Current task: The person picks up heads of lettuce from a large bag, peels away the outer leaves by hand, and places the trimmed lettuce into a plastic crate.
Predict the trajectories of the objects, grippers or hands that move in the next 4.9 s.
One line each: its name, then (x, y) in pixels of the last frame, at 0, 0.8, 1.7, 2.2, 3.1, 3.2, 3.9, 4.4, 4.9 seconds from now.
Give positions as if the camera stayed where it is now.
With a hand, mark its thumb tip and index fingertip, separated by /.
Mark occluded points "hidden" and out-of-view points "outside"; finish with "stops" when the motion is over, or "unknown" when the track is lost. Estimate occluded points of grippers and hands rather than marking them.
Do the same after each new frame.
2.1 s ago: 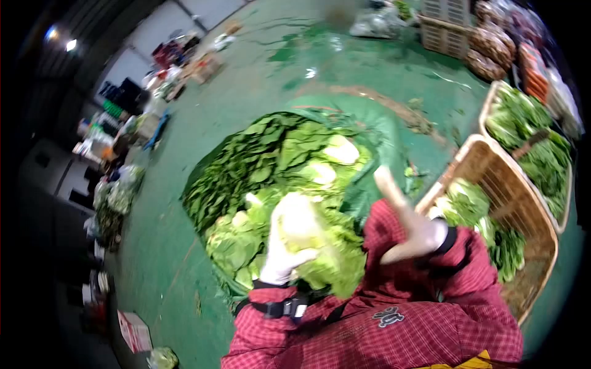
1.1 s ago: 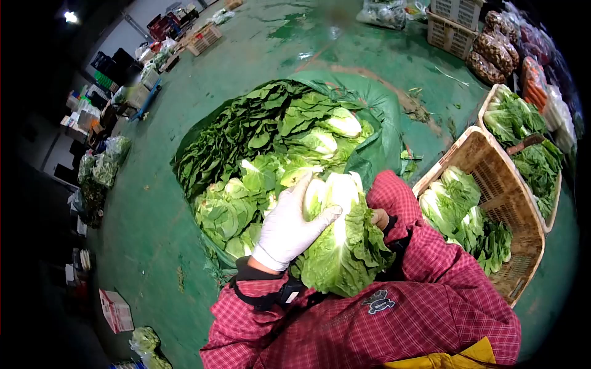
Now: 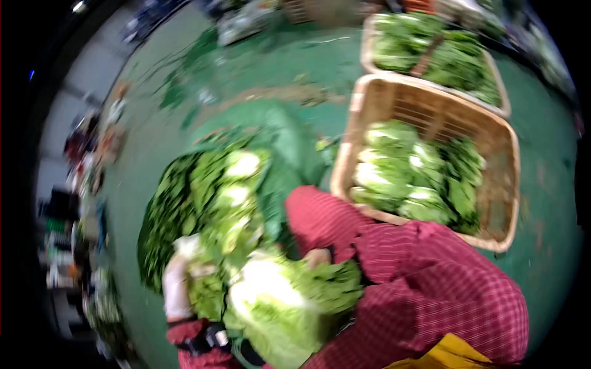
bunch of pale green lettuce heads: (277, 300) (328, 235) (423, 184) hidden hidden hidden hidden hidden hidden
lettuce head with white stem: (231, 196) (231, 196) (231, 196) (231, 196) (230, 197) (231, 196) (206, 279) (220, 294) (226, 297)
left hand: (185, 250)/(196, 241) (364, 268)/(272, 189) (191, 298)/(178, 291) (265, 278)/(253, 267) (212, 287)/(202, 280) (207, 287)/(197, 279) (215, 295)/(172, 277) (200, 301)/(181, 285) (191, 308)/(189, 280)
right hand: (309, 260)/(273, 263) (346, 275)/(305, 184) (430, 167)/(432, 146) (237, 194)/(223, 180) (231, 210)/(237, 186) (231, 211)/(234, 184) (202, 293)/(164, 285) (188, 251)/(176, 251) (189, 287)/(175, 283)

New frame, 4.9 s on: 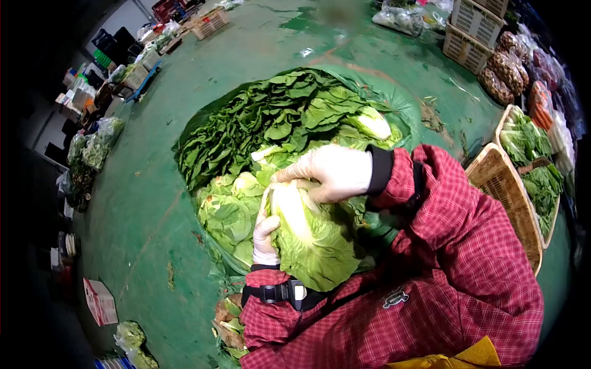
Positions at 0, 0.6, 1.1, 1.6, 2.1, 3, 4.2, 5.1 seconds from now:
lettuce head with white stem: (307, 232) (310, 214) (341, 204) (317, 207) (323, 219) (299, 203) (274, 197) (277, 212)
left hand: (276, 220)/(285, 185) (272, 191)/(274, 180) (261, 194)/(283, 173) (305, 200)/(292, 179) (305, 220)/(306, 190) (255, 191)/(269, 178) (269, 186)/(246, 187) (244, 200)/(242, 189)
right hand: (304, 194)/(279, 177) (318, 227)/(299, 165) (374, 195)/(355, 197) (340, 170)/(310, 135) (316, 170)/(291, 177) (393, 111)/(388, 101) (287, 209)/(288, 196) (359, 127)/(360, 111)

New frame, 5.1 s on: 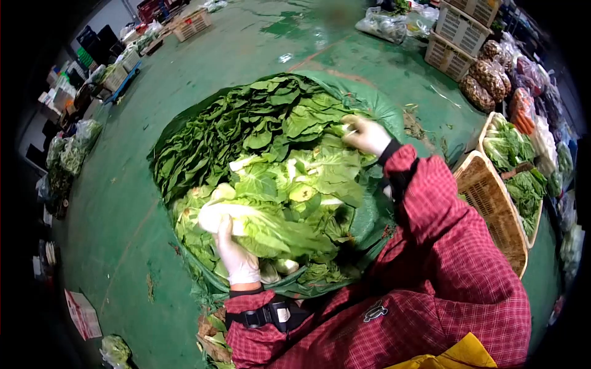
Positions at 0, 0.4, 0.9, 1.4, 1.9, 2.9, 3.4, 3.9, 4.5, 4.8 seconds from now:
lettuce head with white stem: (259, 229) (267, 225) (333, 244) (312, 280) (307, 273) (296, 264) (295, 279) (288, 296) (297, 284) (315, 287)
lettuce head with white stem: (349, 130) (348, 129) (326, 172) (308, 233) (290, 243) (271, 235) (291, 238) (344, 227) (363, 281) (364, 286)
left hand: (224, 218)/(221, 205) (257, 217)/(236, 200) (349, 260)/(333, 220) (321, 310)/(295, 229) (326, 294)/(308, 249) (313, 281)/(291, 245) (306, 298)/(298, 258) (251, 314)/(268, 239) (284, 266)/(301, 225) (300, 268)/(335, 245)
right hand: (345, 138)/(345, 121) (357, 147)/(365, 118) (349, 184)/(335, 142) (347, 236)/(293, 161) (309, 247)/(286, 209) (287, 227)/(281, 212) (315, 150)/(307, 136) (348, 220)/(321, 170) (384, 255)/(339, 217) (372, 267)/(341, 258)

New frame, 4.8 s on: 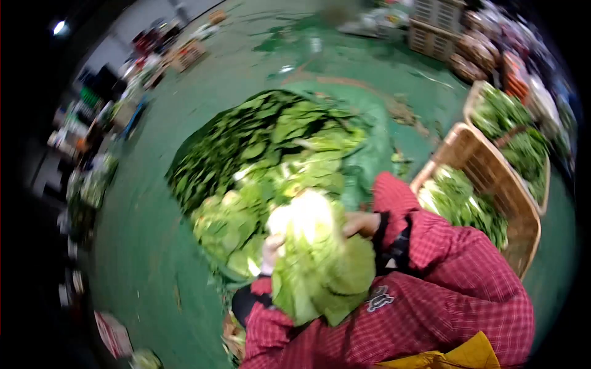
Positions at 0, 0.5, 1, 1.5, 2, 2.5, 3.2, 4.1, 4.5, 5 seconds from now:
lettuce head with white stem: (291, 254) (356, 207) (494, 201) (465, 217) hidden hidden hidden hidden hidden hidden
lettuce head with white stem: (328, 249) (385, 229) (502, 203) (470, 206) hidden hidden hidden hidden hidden hidden
leafy green lettuce head: hidden hidden (238, 216) (238, 216) (238, 216) (236, 221) (285, 212) (273, 231) (275, 229) (283, 231)
left hand: (275, 237)/(305, 218) (359, 176)/(362, 157) (266, 187)/(277, 185) (235, 227)/(238, 222) (200, 239)/(202, 232) (215, 223)/(195, 235) (264, 209)/(252, 205) (255, 228)/(264, 210) (265, 224)/(259, 207) (275, 230)/(272, 213)
right hand: (338, 234)/(314, 231) (392, 229)/(370, 215) (500, 211)/(509, 181) (472, 206)/(474, 188) (286, 218)/(258, 192) (250, 222)/(227, 214) (315, 217)/(298, 194) (278, 221)/(255, 191) (281, 214)/(274, 200) (289, 175)/(275, 168)

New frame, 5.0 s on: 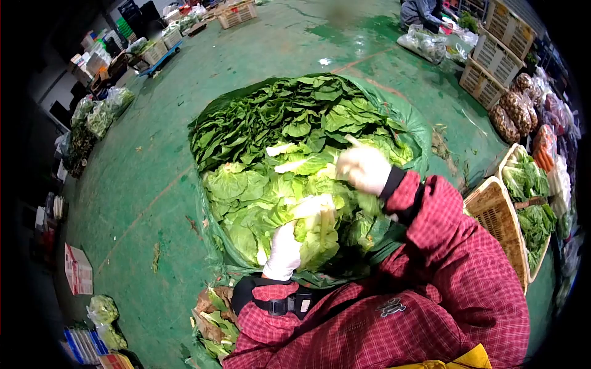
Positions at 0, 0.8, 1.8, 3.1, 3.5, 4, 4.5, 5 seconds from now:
leafy green lettuce head: (309, 226) (321, 248) (331, 232) (357, 233) (370, 251) (481, 226) (480, 249) hidden
left hand: (320, 229)/(319, 209) (329, 241)/(324, 212) (301, 229)/(314, 206) (373, 244)/(364, 206) (366, 239)/(354, 213) (487, 245)/(472, 168) (291, 228)/(273, 210) (232, 220)/(223, 211)
right hand: (349, 173)/(336, 159) (311, 212)/(295, 186) (352, 169)/(340, 131) (425, 222)/(421, 188) (392, 232)/(392, 222) (486, 249)/(503, 211) (479, 256)/(486, 249) (432, 196)/(427, 173)

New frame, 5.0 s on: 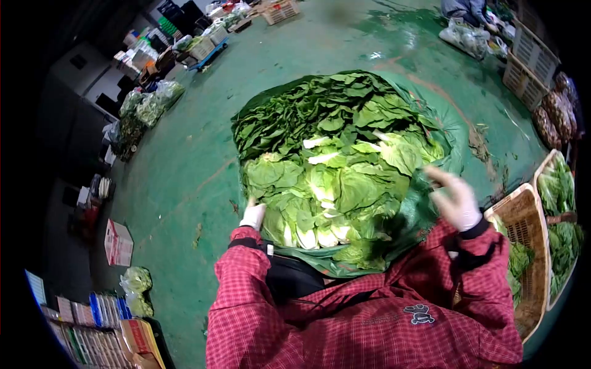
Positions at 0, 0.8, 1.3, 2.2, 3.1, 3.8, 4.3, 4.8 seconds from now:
small slender lettuce head: (288, 221) (302, 224) (327, 196) (312, 220) (316, 221) (368, 235) (540, 251) (512, 234)
large outer lettuce leaf: (360, 187) (360, 187) (358, 184) (355, 180) (354, 211) hidden hidden hidden
left hand: (264, 202)/(257, 194) (313, 235)/(319, 220) (283, 186)/(295, 168) (299, 199)/(299, 185) (325, 221)/(323, 192) (348, 209)/(362, 193) (356, 170)/(343, 173) (383, 192)/(359, 179)
right hand: (436, 194)/(431, 169) (360, 234)/(351, 222) (372, 185)/(381, 144) (375, 193)/(367, 150) (371, 226)/(363, 173) (373, 251)/(383, 188) (534, 264)/(550, 244) (500, 255)/(506, 240)

